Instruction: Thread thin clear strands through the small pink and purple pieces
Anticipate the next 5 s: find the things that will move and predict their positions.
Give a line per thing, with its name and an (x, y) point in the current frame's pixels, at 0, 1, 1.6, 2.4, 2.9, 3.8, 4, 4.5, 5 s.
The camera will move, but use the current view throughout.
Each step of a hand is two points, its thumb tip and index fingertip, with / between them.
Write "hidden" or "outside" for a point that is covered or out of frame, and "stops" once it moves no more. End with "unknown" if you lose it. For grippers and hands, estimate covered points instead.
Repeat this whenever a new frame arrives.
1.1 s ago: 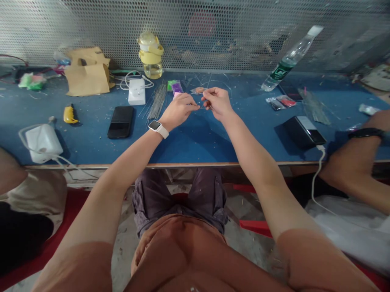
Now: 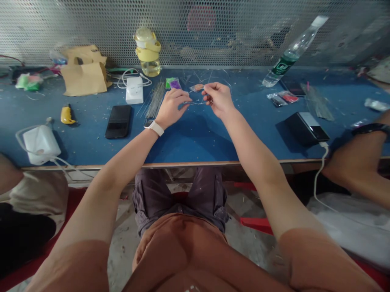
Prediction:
thin pale wire strand with twisted loop: (197, 103) (195, 83) (194, 94) (194, 103) (195, 102) (199, 102) (201, 104) (202, 108) (198, 113)
left hand: (187, 101)/(190, 103) (189, 93)/(189, 94) (183, 97)/(186, 102) (184, 108)/(187, 109) (185, 108)/(185, 109) (194, 103)/(197, 106) (193, 105)/(197, 108) (191, 108)/(195, 111) (196, 105)/(196, 107)
right hand: (200, 82)/(205, 88) (202, 74)/(206, 84) (200, 74)/(205, 85) (197, 83)/(203, 90) (199, 83)/(204, 89) (200, 78)/(203, 87) (199, 79)/(205, 86) (198, 91)/(204, 81) (189, 94)/(195, 88)

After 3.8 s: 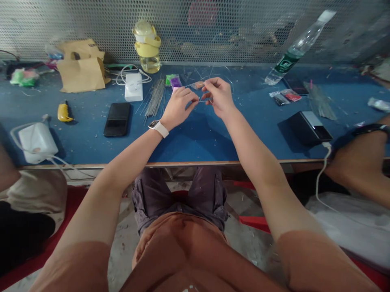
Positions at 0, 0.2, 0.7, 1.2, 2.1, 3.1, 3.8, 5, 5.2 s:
thin pale wire strand with twisted loop: (200, 101) (202, 102) (203, 106) (199, 112) (195, 113) (190, 119) (188, 119) (192, 117) (191, 120)
left hand: (195, 101)/(198, 104) (194, 104)/(198, 106) (192, 106)/(196, 109) (197, 103)/(197, 105) (193, 89)/(199, 88) (195, 98)/(190, 97) (193, 82)/(188, 97) (195, 93)/(193, 96) (194, 95)/(191, 100)
right hand: (201, 75)/(204, 85) (201, 76)/(206, 83) (200, 89)/(205, 78) (191, 92)/(197, 86) (196, 88)/(198, 80) (190, 91)/(192, 92) (189, 93)/(191, 97) stops

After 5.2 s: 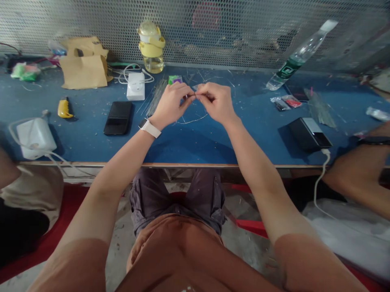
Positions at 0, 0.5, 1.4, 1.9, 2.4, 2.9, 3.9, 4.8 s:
thin pale wire strand with twisted loop: (193, 122) (191, 121) (181, 113) (189, 114) (189, 116) (189, 115) (194, 113) (195, 112)
left hand: (197, 97)/(193, 102) (190, 99)/(191, 102) (180, 92)/(179, 95) (183, 100)/(182, 99) (178, 103)/(178, 103) (178, 104)/(179, 103) (179, 104)/(179, 103) (165, 103)/(173, 99)
right hand: (193, 95)/(195, 100) (190, 95)/(195, 98) (189, 103)/(194, 91) (189, 100)/(199, 97) (190, 101)/(199, 98) (189, 106)/(200, 100) (191, 103)/(200, 95) (190, 105)/(196, 95)

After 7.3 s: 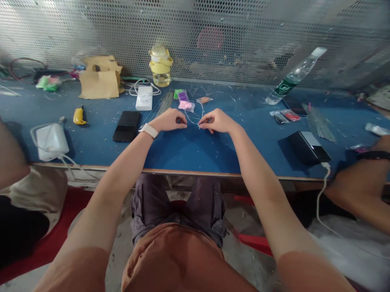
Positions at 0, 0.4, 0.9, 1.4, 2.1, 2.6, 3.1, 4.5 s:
left hand: (185, 126)/(185, 127) (184, 120)/(185, 123) (187, 118)/(187, 119) (172, 119)/(179, 119) (174, 110)/(179, 116) (204, 240)/(200, 245) (196, 241)/(196, 253) (161, 108)/(164, 108)
right hand: (198, 127)/(200, 127) (197, 119)/(200, 124) (197, 121)/(198, 123) (211, 109)/(209, 107) (205, 107)/(205, 103) (196, 210)/(192, 213) (203, 239)/(183, 213) (212, 106)/(211, 103)

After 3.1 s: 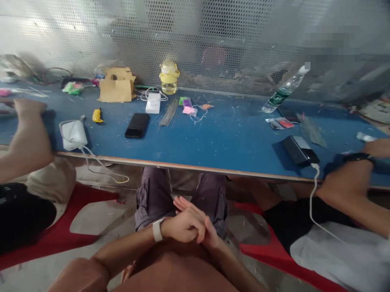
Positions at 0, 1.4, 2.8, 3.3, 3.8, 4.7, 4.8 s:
thin clear wire strand: hidden hidden (205, 103) (198, 108) (197, 104) (195, 108) (195, 109)
left hand: (194, 233)/(195, 242) (167, 112)/(170, 112) (194, 112)/(194, 112) (187, 115)/(194, 111) (190, 115)/(194, 113) (186, 109)/(188, 110) (185, 109)/(189, 109)
right hand: (201, 226)/(183, 204) (213, 112)/(211, 110) (203, 104)/(202, 107) (241, 93)/(233, 96) (202, 117)/(201, 115) (197, 116)/(199, 117) (197, 117)/(198, 117)

